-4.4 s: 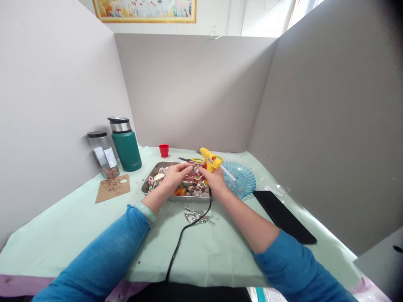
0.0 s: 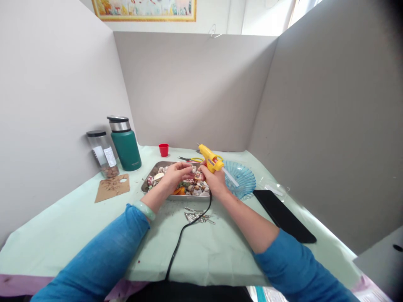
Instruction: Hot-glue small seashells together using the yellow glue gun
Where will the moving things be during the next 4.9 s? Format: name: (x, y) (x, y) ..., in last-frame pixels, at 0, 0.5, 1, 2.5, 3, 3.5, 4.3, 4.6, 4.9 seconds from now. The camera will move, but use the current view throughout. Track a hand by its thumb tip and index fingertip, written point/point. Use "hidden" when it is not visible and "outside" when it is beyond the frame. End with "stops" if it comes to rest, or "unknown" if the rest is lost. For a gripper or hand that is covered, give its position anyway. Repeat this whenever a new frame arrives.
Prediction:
left hand: (196, 168)/(191, 167) (196, 169)/(194, 166) (197, 169)/(192, 168) (197, 173)/(195, 169) (196, 172)/(193, 169) (197, 172)/(195, 165) (194, 174)/(195, 167) stops

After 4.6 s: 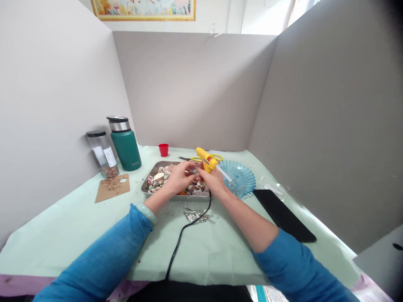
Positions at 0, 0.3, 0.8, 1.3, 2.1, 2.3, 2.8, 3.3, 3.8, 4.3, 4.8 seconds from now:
left hand: (195, 176)/(198, 168) (194, 177)/(198, 168) (198, 173)/(196, 167) (199, 173)/(197, 167) (198, 169)/(196, 166) (198, 169)/(196, 167) (198, 170)/(193, 169) (198, 171)/(196, 167) (199, 172)/(198, 168) (199, 167)/(194, 170) (199, 167)/(193, 169)

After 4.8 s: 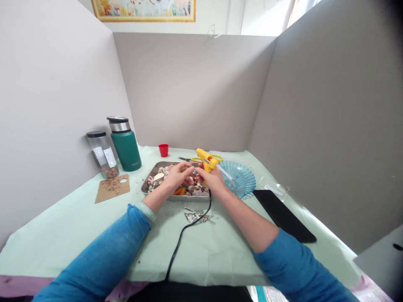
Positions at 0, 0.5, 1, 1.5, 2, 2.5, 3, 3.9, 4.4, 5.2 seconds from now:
left hand: (199, 167)/(193, 169) (200, 175)/(193, 172) (198, 170)/(193, 170) (195, 170)/(190, 168) (198, 171)/(192, 171) (197, 171)/(190, 171) (194, 172)/(190, 171) (192, 176)/(191, 172) (195, 172)/(192, 172) (194, 172)/(191, 169)

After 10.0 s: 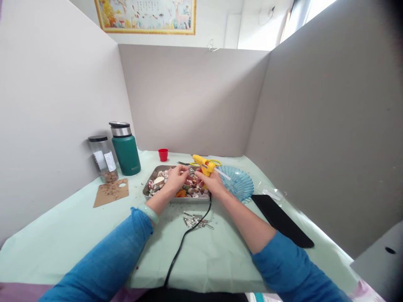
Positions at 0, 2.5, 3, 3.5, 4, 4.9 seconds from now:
left hand: (192, 171)/(188, 171) (196, 154)/(199, 155) (191, 188)/(191, 190) (202, 192)/(201, 191) (196, 186)/(197, 184) (169, 181)/(168, 180)

